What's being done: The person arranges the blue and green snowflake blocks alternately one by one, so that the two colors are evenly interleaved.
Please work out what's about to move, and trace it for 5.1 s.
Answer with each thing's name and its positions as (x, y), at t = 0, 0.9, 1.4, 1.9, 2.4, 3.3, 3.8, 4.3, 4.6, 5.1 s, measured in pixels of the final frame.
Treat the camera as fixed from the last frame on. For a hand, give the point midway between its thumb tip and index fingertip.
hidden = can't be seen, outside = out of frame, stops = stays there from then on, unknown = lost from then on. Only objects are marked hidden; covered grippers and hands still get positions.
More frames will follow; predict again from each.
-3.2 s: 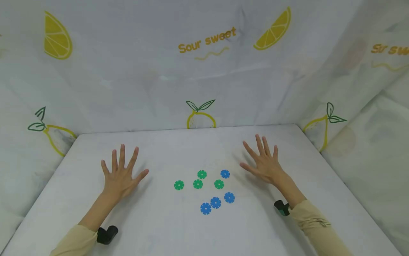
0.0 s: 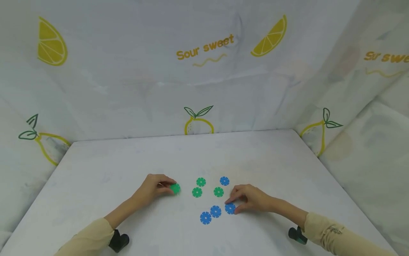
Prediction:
green snowflake block: (175, 188) (160, 165) (154, 159) stops
blue snowflake block: (230, 208) (230, 208) (230, 208) (230, 208) (230, 208) (229, 209) (229, 208) (230, 203) (233, 194) (230, 181)
left hand: (179, 190) (162, 167) (156, 160) stops
right hand: (234, 209) (234, 210) (234, 210) (234, 210) (234, 210) (234, 210) (233, 209) (235, 204) (240, 195) (237, 182)

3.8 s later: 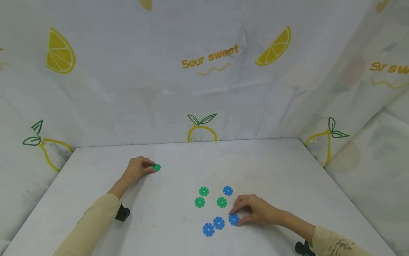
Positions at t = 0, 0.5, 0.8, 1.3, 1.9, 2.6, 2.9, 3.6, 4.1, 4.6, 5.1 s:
blue snowflake block: (234, 220) (235, 214) (238, 204) (235, 190) (221, 178) (200, 167) (192, 164) (175, 162) (170, 162) (165, 165) (165, 166)
right hand: (237, 220) (239, 215) (244, 205) (241, 191) (227, 179) (206, 168) (198, 165) (181, 162) (175, 163) (170, 166) (169, 166)

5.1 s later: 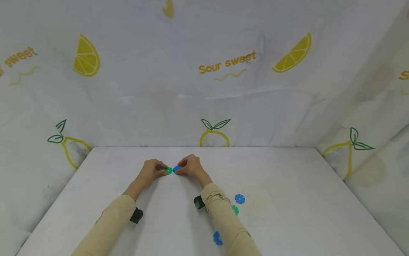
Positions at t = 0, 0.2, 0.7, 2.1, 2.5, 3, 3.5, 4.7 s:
left hand: (170, 171) (171, 171) (171, 172) (180, 170) stops
right hand: (181, 170) (183, 170) (183, 171) (234, 192) (248, 201) (250, 199) (248, 198) (220, 199)

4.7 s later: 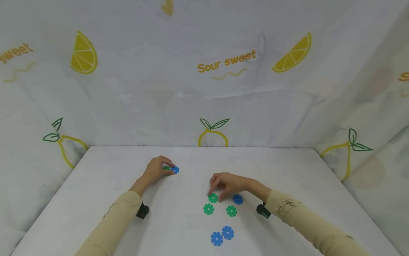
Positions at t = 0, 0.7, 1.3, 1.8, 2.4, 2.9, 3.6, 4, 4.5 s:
green snowflake block: (213, 198) (215, 196) (224, 185) (224, 173) (213, 168) (199, 166) (185, 170) stops
right hand: (218, 199) (218, 198) (229, 185) (228, 175) (218, 170) (203, 168) (189, 170) stops

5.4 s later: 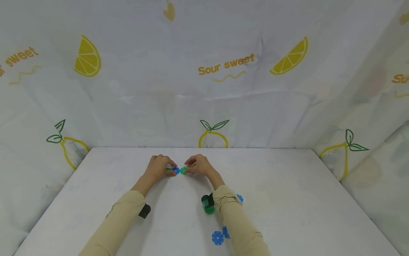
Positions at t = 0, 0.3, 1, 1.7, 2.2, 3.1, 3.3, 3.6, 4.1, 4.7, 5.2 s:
blue snowflake block: (240, 198) (240, 198) (240, 198) (240, 198) (238, 199) (239, 195) (239, 192) (240, 190) (239, 192) (235, 181) (219, 171)
left hand: (180, 171) (183, 171) (189, 171) stops
right hand: (189, 169) (197, 162) (234, 167) (250, 197) (244, 200) (246, 197) (246, 193) (247, 191) (244, 193) (241, 184) (224, 173)

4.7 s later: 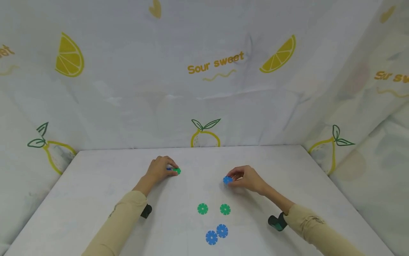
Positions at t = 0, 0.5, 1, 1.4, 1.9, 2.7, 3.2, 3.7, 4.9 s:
blue snowflake block: (228, 180) (211, 170) (197, 168) (189, 168) (186, 170) stops
right hand: (233, 182) (217, 172) (201, 169) (194, 169) (190, 170) (189, 171) (189, 171) (189, 171) (220, 178)

